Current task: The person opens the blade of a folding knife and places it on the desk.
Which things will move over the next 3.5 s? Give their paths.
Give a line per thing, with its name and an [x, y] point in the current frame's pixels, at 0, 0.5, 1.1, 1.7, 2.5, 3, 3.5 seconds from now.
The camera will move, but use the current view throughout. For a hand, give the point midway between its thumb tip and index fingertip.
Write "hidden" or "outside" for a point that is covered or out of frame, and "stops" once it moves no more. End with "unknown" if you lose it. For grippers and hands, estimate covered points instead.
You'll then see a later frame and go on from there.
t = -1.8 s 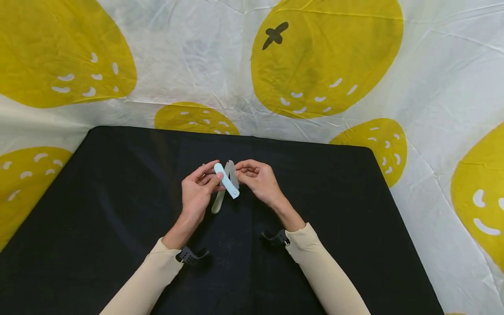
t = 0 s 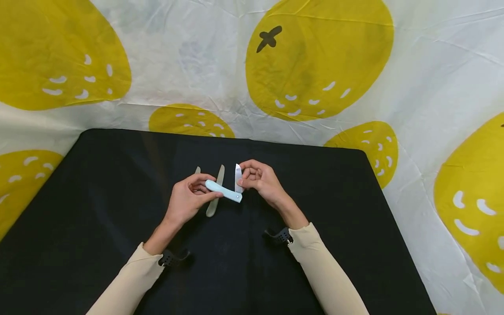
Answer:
light blue folding knife: [227, 192] [228, 191] [230, 182] [233, 179] [233, 175] [245, 180] [248, 186]
left hand: [222, 187] [220, 189] [221, 185] [222, 185] [223, 184] [238, 199] [247, 206]
right hand: [242, 176] [246, 171] [253, 165] [257, 166] [256, 163] [261, 159] [259, 163]

